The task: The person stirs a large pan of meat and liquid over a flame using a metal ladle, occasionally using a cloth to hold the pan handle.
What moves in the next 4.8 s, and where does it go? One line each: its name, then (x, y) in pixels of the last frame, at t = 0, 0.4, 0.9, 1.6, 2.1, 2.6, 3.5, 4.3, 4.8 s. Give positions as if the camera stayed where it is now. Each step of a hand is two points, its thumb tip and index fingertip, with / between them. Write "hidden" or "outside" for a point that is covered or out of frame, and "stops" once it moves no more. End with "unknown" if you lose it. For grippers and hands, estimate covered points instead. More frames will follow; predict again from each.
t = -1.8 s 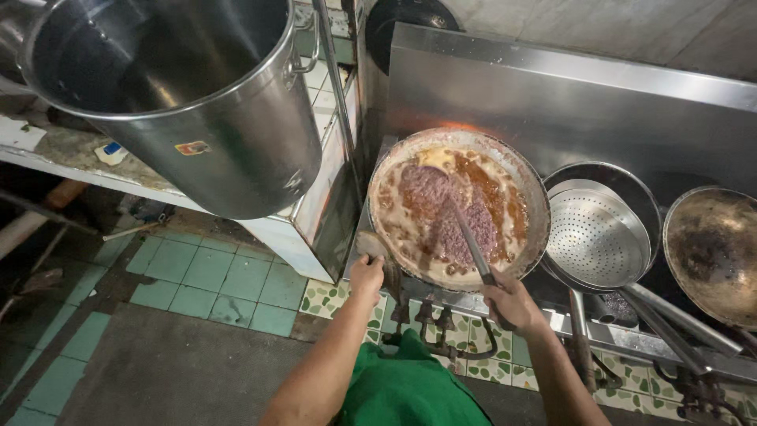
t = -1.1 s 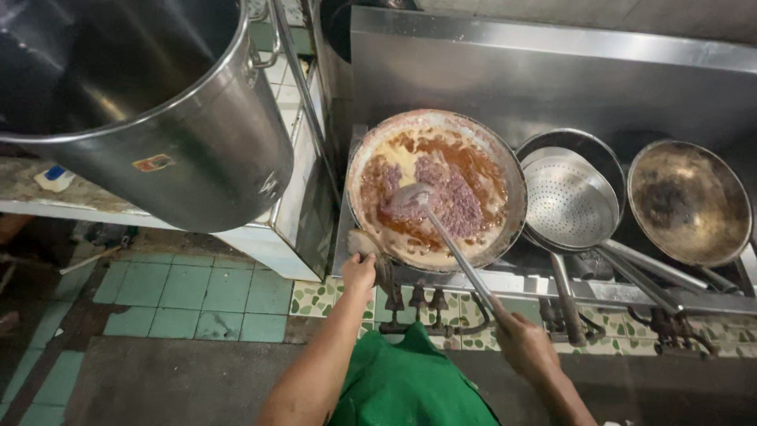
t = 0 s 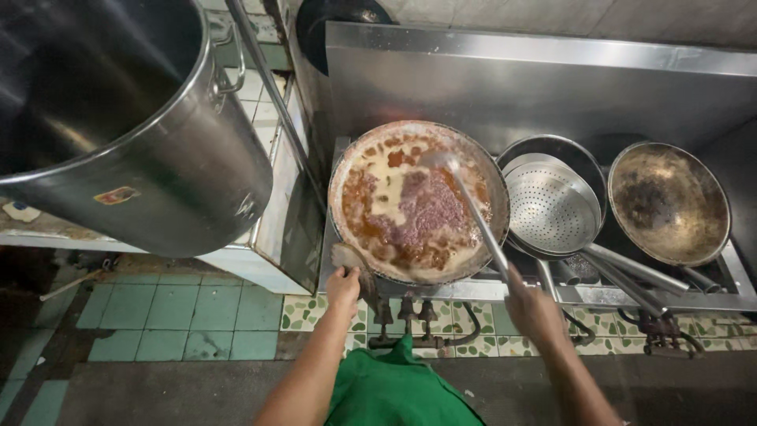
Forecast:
long-handled metal ladle: (478, 218) (484, 211) (447, 268) (432, 262) (460, 280) (467, 318) (438, 246) (439, 186) (437, 209)
brownish-gray cloth: (356, 270) (360, 269) (360, 267) (339, 295) (341, 297) (365, 295) (355, 277) (352, 270) (349, 276)
left hand: (357, 267)/(351, 266) (363, 267)/(360, 273) (361, 269)/(356, 273) (326, 283)/(324, 281) (328, 272)/(327, 276) (353, 276)/(355, 275) (348, 268)/(349, 269) (351, 266)/(338, 267) (351, 274)/(341, 272)
right hand: (512, 295)/(512, 266) (504, 274)/(510, 250) (442, 299)/(439, 291) (443, 330)/(445, 303) (500, 373)/(500, 338) (526, 420)/(515, 382) (464, 313)/(463, 283) (460, 247)/(464, 219) (458, 266)/(455, 237)

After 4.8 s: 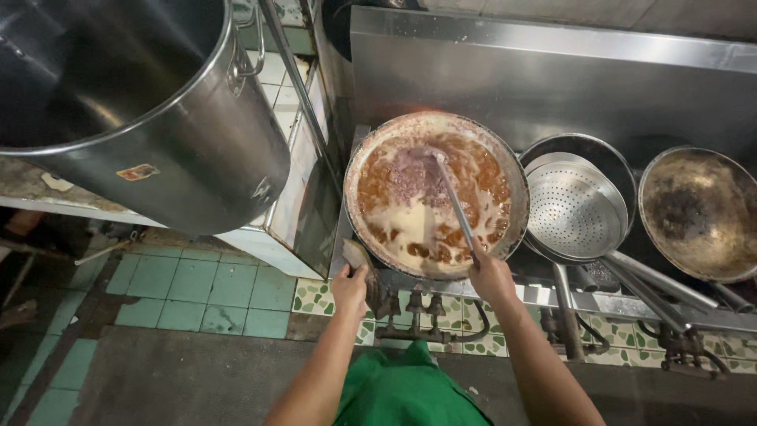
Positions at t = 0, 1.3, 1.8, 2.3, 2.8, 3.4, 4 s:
long-handled metal ladle: (457, 206) (564, 291) (514, 281) (473, 257) (444, 241) (407, 204) (444, 260)
brownish-gray cloth: (363, 267) (374, 270) (379, 266) (374, 267) (367, 256) stops
left hand: (365, 265)/(356, 262) (374, 266)/(359, 265) (380, 263)/(376, 259) (374, 262)/(360, 262) (369, 253)/(368, 251) (365, 257)/(358, 255) (371, 256)/(370, 256)
right hand: (474, 266)/(473, 236) (645, 400)/(628, 359) (569, 349)/(553, 322) (509, 313)/(499, 286) (467, 310)/(471, 280) (439, 265)/(433, 235) (497, 321)/(479, 296)

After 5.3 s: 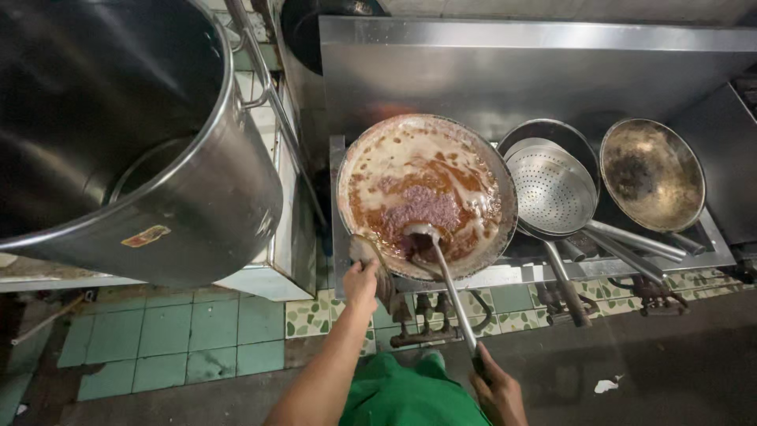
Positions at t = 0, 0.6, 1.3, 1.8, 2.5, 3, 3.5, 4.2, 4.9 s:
long-handled metal ladle: (452, 290) (451, 242) (484, 189) (471, 192) (473, 259) (492, 245) (457, 191) (451, 231) (498, 196)
brownish-gray cloth: (371, 264) (371, 269) (372, 272) (367, 286) (372, 279) (375, 275) (369, 281) stops
left hand: (374, 260)/(368, 261) (371, 264)/(371, 265) (373, 267)/(362, 266) (368, 279)/(359, 276) (374, 272)/(374, 275) (376, 271)/(367, 273) (363, 272)/(352, 275) (372, 272)/(371, 269) (372, 274)/(368, 274)
right hand: (474, 376)/(484, 348) (465, 310)/(474, 286) (502, 261)/(505, 236) (490, 245)/(494, 222) (495, 322)/(498, 295) (523, 333)/(529, 303) (471, 245)/(477, 221) (495, 290)/(484, 257) (553, 257)/(546, 248)

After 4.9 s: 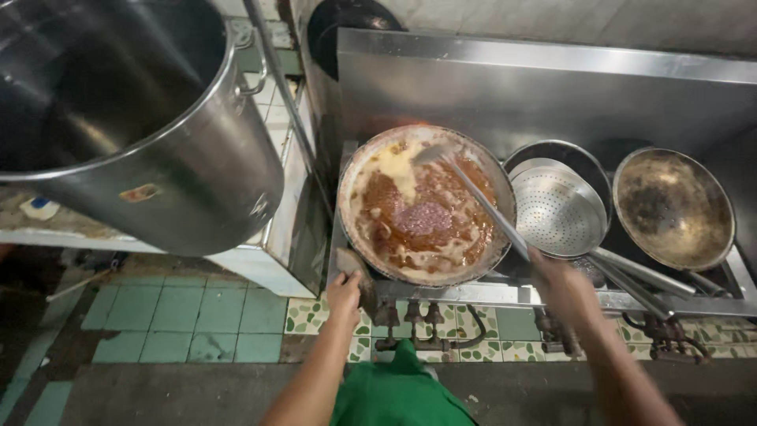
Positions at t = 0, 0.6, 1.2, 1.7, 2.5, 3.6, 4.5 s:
long-handled metal ladle: (484, 202) (500, 182) (492, 246) (419, 289) (421, 246) (412, 229) (519, 312)
brownish-gray cloth: (356, 275) (350, 278) (357, 271) (355, 271) (339, 286) (353, 277) (351, 250)
left hand: (358, 271)/(356, 270) (347, 268)/(344, 267) (354, 259)/(354, 262) (354, 265)/(357, 266) (337, 275)/(337, 278) (354, 273)/(345, 271) (359, 254)/(350, 258)
right hand: (534, 267)/(529, 258) (551, 234)/(545, 207) (506, 314)/(507, 308) (399, 316)/(400, 313) (390, 320)/(409, 292) (451, 291)/(437, 255) (596, 410)/(588, 366)

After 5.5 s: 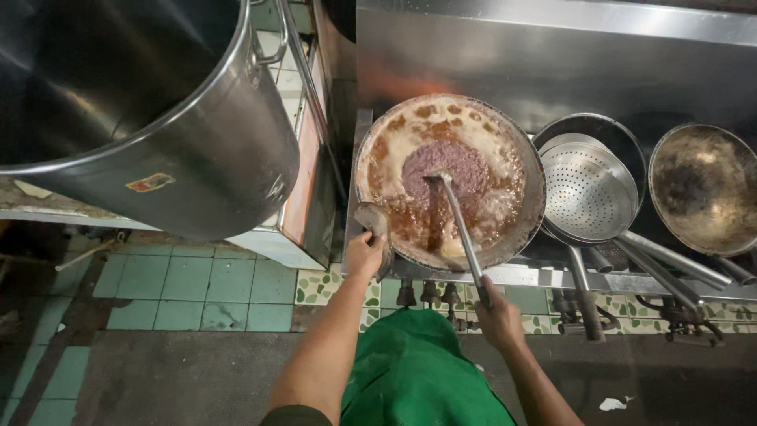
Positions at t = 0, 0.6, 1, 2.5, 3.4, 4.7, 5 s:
long-handled metal ladle: (461, 232) (445, 202) (412, 210) (533, 278) (533, 315) (480, 217) (477, 167)
right hand: (481, 307)/(487, 279) (458, 277)/(467, 246) (445, 276)/(438, 244) (631, 353)/(593, 320) outside/(594, 393) (491, 296)/(502, 273) (482, 238)/(491, 212)

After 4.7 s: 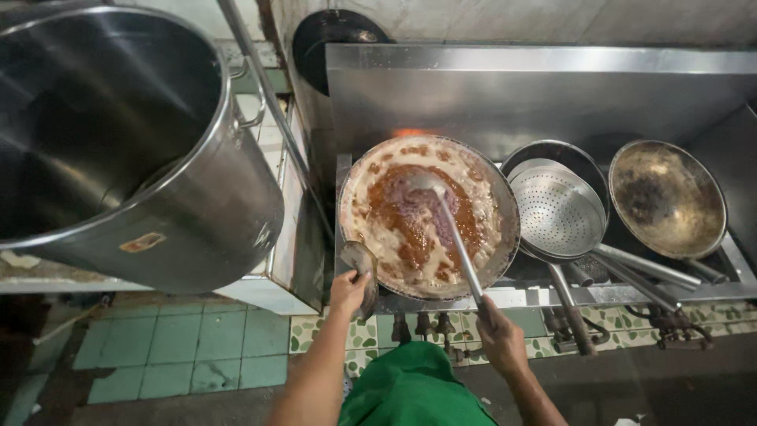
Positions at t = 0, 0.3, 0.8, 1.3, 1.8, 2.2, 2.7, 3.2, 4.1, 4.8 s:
long-handled metal ladle: (459, 244) (449, 197) (429, 228) (438, 267) (451, 287) (460, 266) (476, 197) (505, 206) (492, 302) (451, 224)
right hand: (480, 319)/(487, 295) (463, 263)/(468, 238) (448, 293)/(447, 266) (458, 349)/(459, 321) (470, 377)/(476, 348) (481, 350)/(482, 326) (501, 262)/(499, 232) (538, 275)/(533, 247) (486, 394)/(502, 365) (444, 281)/(452, 263)

